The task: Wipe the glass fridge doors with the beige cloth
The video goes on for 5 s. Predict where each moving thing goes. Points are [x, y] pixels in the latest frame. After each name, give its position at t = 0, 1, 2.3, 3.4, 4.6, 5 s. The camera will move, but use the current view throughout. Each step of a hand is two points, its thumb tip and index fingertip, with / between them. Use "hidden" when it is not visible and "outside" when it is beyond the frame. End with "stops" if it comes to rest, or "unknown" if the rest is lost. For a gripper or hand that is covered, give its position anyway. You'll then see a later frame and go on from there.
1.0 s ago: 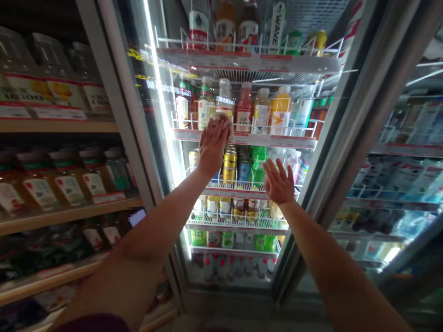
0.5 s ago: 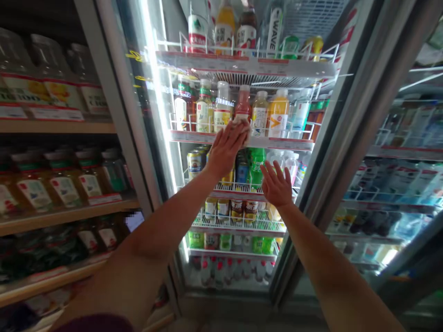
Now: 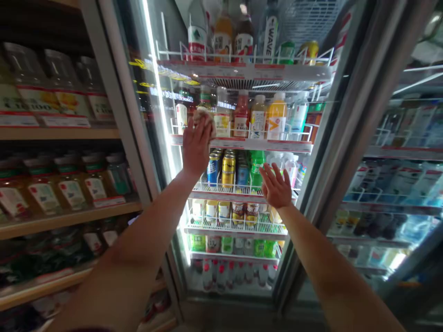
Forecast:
beige cloth: [202, 120] [177, 105] [244, 129] [308, 73] [270, 172] [259, 184]
left hand: [210, 144]/[213, 129] [195, 123]/[188, 104] [242, 148]/[237, 128] [201, 173]/[200, 157] stops
right hand: [263, 182]/[260, 168] [263, 183]/[260, 168] [252, 150]/[251, 132] [293, 100]/[299, 88] [272, 180]/[266, 173] [266, 186]/[259, 185]

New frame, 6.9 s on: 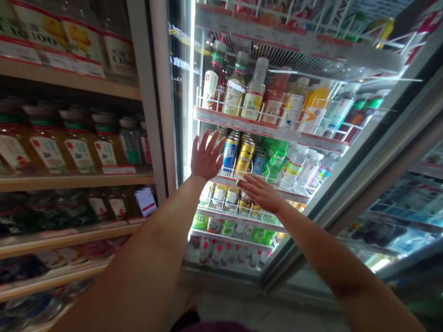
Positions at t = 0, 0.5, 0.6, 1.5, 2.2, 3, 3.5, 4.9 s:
beige cloth: [244, 182] [237, 178] [246, 165] [260, 194] [305, 190] [276, 178] [356, 125] [260, 73]
right hand: [251, 187]/[239, 181] [242, 185]/[230, 177] [248, 175]/[238, 164] [265, 199]/[257, 190] [298, 196]/[299, 184] [277, 187]/[272, 176] [341, 138]/[354, 117] [261, 88]/[251, 65]

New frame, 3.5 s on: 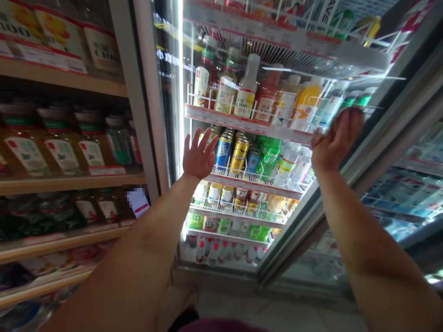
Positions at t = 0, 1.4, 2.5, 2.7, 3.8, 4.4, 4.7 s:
beige cloth: [344, 124] [251, 72] [270, 49] [222, 91] [346, 74] [316, 96] [343, 100]
right hand: [330, 136]/[342, 116] [252, 86]/[242, 63] [257, 77]/[256, 45] [232, 103]/[215, 85] [320, 88]/[328, 62] [306, 113]/[302, 90] [323, 111]/[326, 88]

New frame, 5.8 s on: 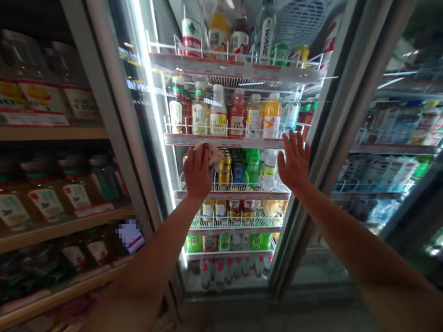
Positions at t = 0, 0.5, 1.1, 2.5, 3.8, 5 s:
beige cloth: [207, 155] [217, 139] [200, 117] [259, 149] [184, 132] [221, 131]
left hand: [211, 166]/[209, 149] [220, 154]/[222, 138] [206, 136]/[207, 117] [250, 151]/[263, 145] [187, 145]/[188, 128] [225, 142]/[228, 128]
right hand: [277, 156]/[279, 137] [277, 164]/[284, 147] [290, 136]/[297, 119] [294, 133]/[297, 115] stops

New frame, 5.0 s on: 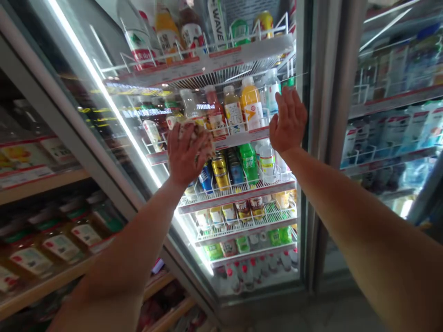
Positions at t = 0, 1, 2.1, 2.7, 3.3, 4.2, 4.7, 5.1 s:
beige cloth: [195, 138] [232, 137] [235, 118] [208, 79] [190, 102] [170, 100] [207, 104] [217, 100]
left hand: [203, 148]/[203, 133] [227, 141]/[236, 133] [232, 126]/[243, 121] [222, 105]/[230, 88] [203, 124]/[214, 105] [192, 121]/[185, 94] [219, 125]/[224, 106] [227, 124]/[237, 101]
right hand: [276, 116]/[276, 94] [275, 117]/[274, 94] [276, 117]/[275, 94] [276, 117]/[276, 94] [276, 118]/[276, 95] [281, 89]/[285, 61] [281, 87]/[285, 61] [280, 88]/[281, 57]

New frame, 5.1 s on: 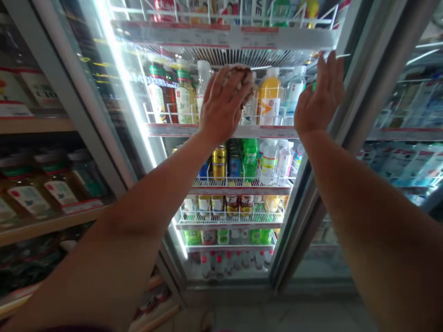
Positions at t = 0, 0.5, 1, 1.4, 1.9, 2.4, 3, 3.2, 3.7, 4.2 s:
beige cloth: [239, 82] [245, 97] [234, 114] [238, 120] [208, 102] [181, 114] [167, 149] [177, 162] [180, 170] [210, 173]
left hand: [242, 112]/[259, 89] [246, 125]/[262, 109] [235, 141]/[252, 127] [236, 143]/[254, 131] [215, 130]/[229, 111] [193, 136]/[197, 120] [180, 163]/[185, 148] [178, 172]/[188, 163] [181, 178]/[190, 172] [205, 180]/[218, 175]
right hand: [308, 88]/[319, 53] [310, 88]/[321, 57] [311, 89]/[321, 60] [310, 90]/[319, 58] [308, 92]/[320, 62] [308, 95]/[319, 64] [308, 98]/[320, 64] stops

